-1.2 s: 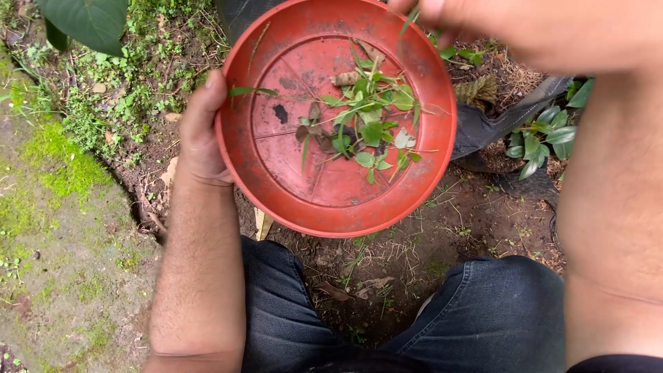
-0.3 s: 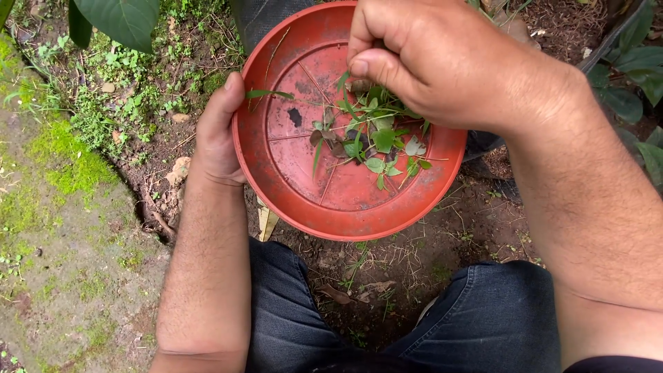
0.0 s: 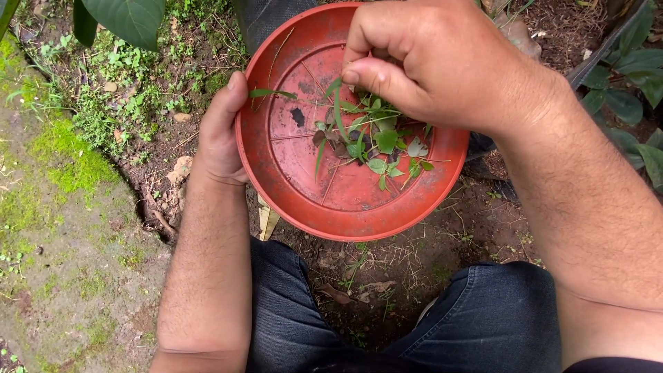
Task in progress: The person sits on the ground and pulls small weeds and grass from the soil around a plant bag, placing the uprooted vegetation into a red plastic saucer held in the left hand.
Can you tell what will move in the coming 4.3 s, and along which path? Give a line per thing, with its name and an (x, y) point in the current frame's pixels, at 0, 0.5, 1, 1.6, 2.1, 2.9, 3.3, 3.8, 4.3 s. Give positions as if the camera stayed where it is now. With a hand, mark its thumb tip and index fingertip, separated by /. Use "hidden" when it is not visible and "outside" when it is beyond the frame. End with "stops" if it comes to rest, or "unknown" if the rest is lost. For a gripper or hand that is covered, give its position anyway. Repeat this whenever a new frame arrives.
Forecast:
red plastic saucer: (352, 121) (348, 121) (335, 108) (325, 105) (324, 106) (329, 109) (330, 110) (337, 111) (357, 109)
thin grass sprig: (336, 99) (311, 110) (297, 107) (288, 102) (287, 102) (291, 105) (292, 106) (299, 106) (318, 104)
left hand: (241, 77)/(293, 69) (240, 74)/(297, 66) (224, 67)/(268, 64) (211, 68)/(258, 57) (210, 66)/(258, 56) (214, 69)/(263, 56) (214, 70)/(268, 61) (225, 69)/(274, 65) (248, 70)/(298, 62)
right hand: (350, 73)/(357, 70) (355, 107)/(319, 95) unknown

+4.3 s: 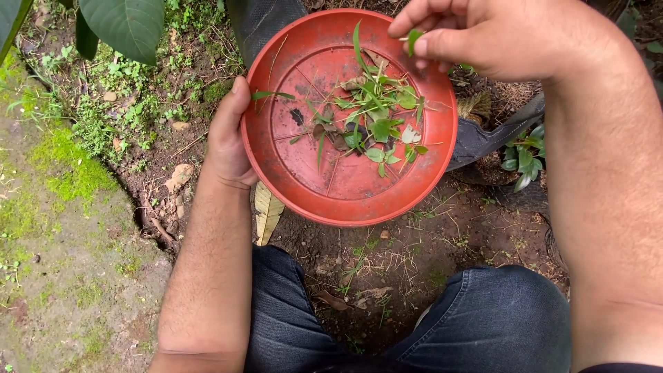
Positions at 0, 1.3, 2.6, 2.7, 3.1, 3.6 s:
red plastic saucer: (349, 117) (282, 112) (275, 115) stops
thin grass sprig: (312, 113) (241, 106) stops
small round green leaf: (413, 41) (279, 91) (271, 96) stops
leafy weed with pale stem: hidden (417, 59) (401, 65) (400, 65) hidden hidden
left hand: (243, 81)/(292, 72) (165, 74)/(229, 54) (156, 75)/(216, 54) (156, 76)/(216, 58) (159, 75)/(224, 57) (160, 74)/(225, 54)
right hand: (419, 47)/(389, 39) (420, 105)/(420, 50) (390, 90)/(390, 52) (398, 89)/(400, 56) (422, 56)/(404, 59) (410, 62)/(397, 61)

